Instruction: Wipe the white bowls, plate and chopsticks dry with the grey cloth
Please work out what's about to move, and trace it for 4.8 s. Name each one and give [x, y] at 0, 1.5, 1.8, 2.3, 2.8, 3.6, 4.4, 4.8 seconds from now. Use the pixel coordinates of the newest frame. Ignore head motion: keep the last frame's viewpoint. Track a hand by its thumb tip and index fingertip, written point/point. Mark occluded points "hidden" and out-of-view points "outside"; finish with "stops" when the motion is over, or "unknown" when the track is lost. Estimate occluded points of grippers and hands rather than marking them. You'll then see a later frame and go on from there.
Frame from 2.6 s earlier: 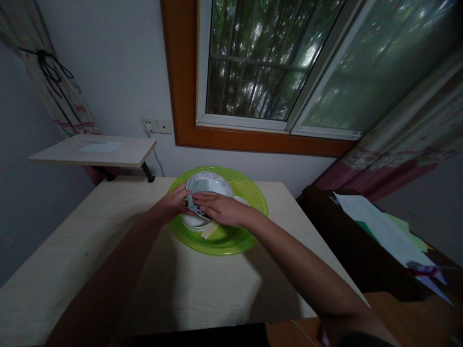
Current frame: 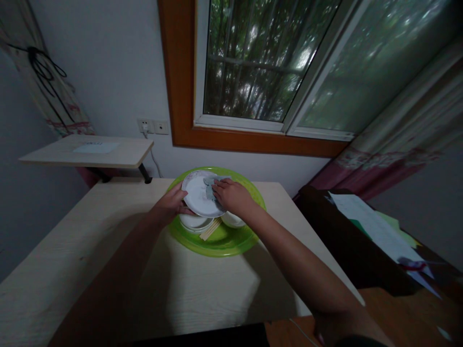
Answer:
white plate with patterned rim: [205, 193] [217, 188] [219, 180] [209, 189] [208, 192] stops
grey cloth: [211, 187] [244, 184] [241, 179] [214, 198] [208, 194] [207, 180] [213, 177] [211, 175]
left hand: [191, 193]/[191, 181] [194, 189]/[190, 176] [199, 183]/[203, 181] [195, 185]/[200, 175] unknown
right hand: [215, 194]/[213, 189] [234, 184]/[234, 183] [238, 183]/[235, 174] [222, 201]/[214, 188] [214, 215]/[201, 196] [216, 191]/[205, 174] stops

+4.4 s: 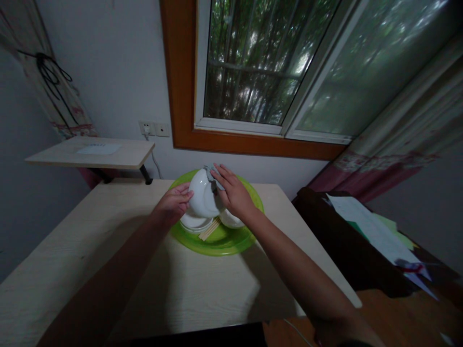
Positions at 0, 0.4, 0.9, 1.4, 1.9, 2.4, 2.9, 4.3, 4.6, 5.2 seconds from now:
white plate with patterned rim: [207, 193] [206, 194] [200, 186] [199, 185] [208, 190] [207, 190] hidden hidden [210, 198] [208, 198]
grey cloth: [212, 178] [211, 176] [221, 190] [208, 199] [224, 181] [200, 197] [200, 184] [202, 197] [201, 185] [198, 184]
left hand: [196, 194]/[197, 184] [195, 195]/[196, 185] [183, 188]/[183, 175] [180, 188]/[180, 176] [192, 191]/[194, 181] [188, 190]/[192, 183] unknown
right hand: [219, 190]/[208, 173] [217, 191]/[207, 174] [223, 206]/[219, 187] [216, 219]/[204, 200] [224, 178]/[219, 168] [209, 222]/[192, 212] [208, 196]/[197, 183] [211, 219]/[197, 208] [209, 199]/[197, 186] [205, 196]/[194, 185]

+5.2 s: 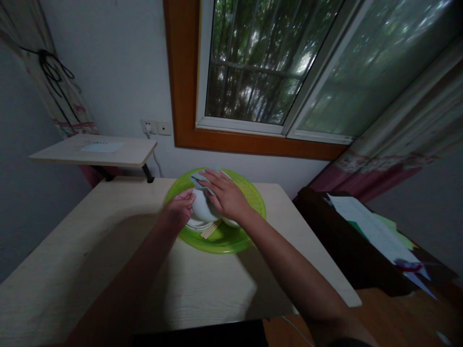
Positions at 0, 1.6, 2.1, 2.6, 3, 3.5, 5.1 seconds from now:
white plate with patterned rim: [211, 197] hidden [212, 198] [210, 197] [201, 191] [200, 191] hidden
grey cloth: [202, 182] [202, 196] [209, 178] [200, 185] [214, 190] [218, 182] [197, 185]
right hand: [209, 194]/[198, 183] [209, 221]/[195, 211] [214, 186]/[205, 175] [209, 199]/[197, 187] [219, 207]/[207, 195] [219, 197]/[212, 184] [206, 199]/[192, 185]

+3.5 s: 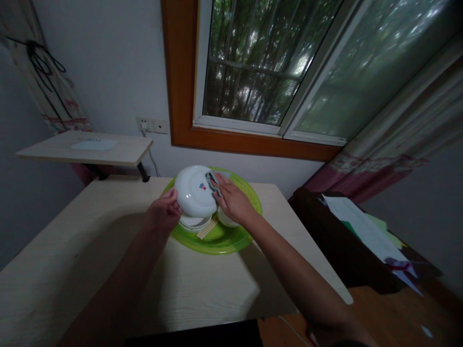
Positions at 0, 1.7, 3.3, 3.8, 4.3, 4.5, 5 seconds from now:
grey cloth: [214, 182] [192, 185] [191, 199] [208, 180] [197, 193] [205, 184] [224, 179]
right hand: [215, 197]/[209, 183] [202, 199]/[188, 185] [204, 223]/[186, 214] [212, 189]/[203, 175] [207, 213]/[193, 199] [211, 200]/[201, 183] [224, 181]/[219, 173]

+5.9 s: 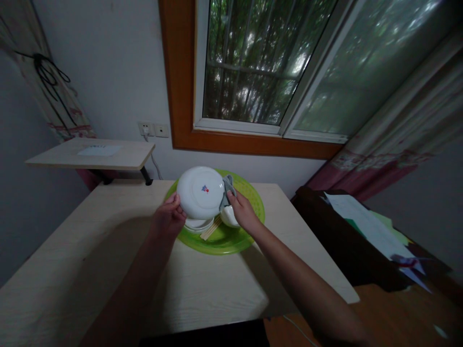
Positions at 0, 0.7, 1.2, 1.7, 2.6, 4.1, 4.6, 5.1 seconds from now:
white plate with patterned rim: [200, 193] [198, 186] [216, 181] [222, 184] [219, 192] [216, 211] stops
grey cloth: [227, 191] [211, 213] [234, 208] [228, 219] [268, 203] [223, 193] [219, 195] [218, 193]
white bowl: [230, 217] [230, 217] [230, 217] [236, 211] [252, 204] [221, 192] [224, 192] [226, 191]
stack of white bowls: [198, 225] [198, 225] [198, 225] [198, 225] [198, 225] [200, 214] [198, 213] [196, 211]
left hand: [184, 196]/[181, 185] [182, 186]/[182, 179] [206, 179]/[208, 176] [211, 182]/[215, 180] [208, 190]/[213, 188] [194, 208]/[194, 204] unknown
right hand: [228, 192]/[222, 184] [222, 227]/[207, 218] [237, 214]/[233, 211] [231, 227]/[229, 221] [259, 213]/[263, 214] [219, 200]/[223, 199] [223, 214]/[221, 195] [224, 209]/[220, 193]

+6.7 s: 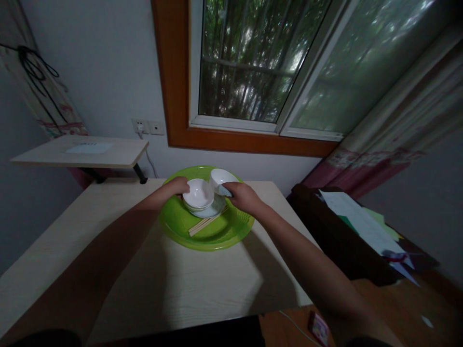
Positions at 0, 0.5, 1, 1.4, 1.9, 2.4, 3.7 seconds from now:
grey cloth: [224, 191] [208, 198] [202, 197] [210, 190] [223, 195] [226, 200] [202, 200]
white bowl: [223, 181] [208, 186] [201, 189] stops
wooden chopsticks: [204, 224] [204, 224] [204, 224] [204, 224] [212, 219] [213, 224] [183, 193]
right hand: [227, 196]/[222, 192] [216, 201]/[207, 196] [210, 202]/[201, 197] [218, 193]/[204, 188] [228, 196]/[226, 194] [230, 195]/[228, 193] [200, 199]/[198, 197]

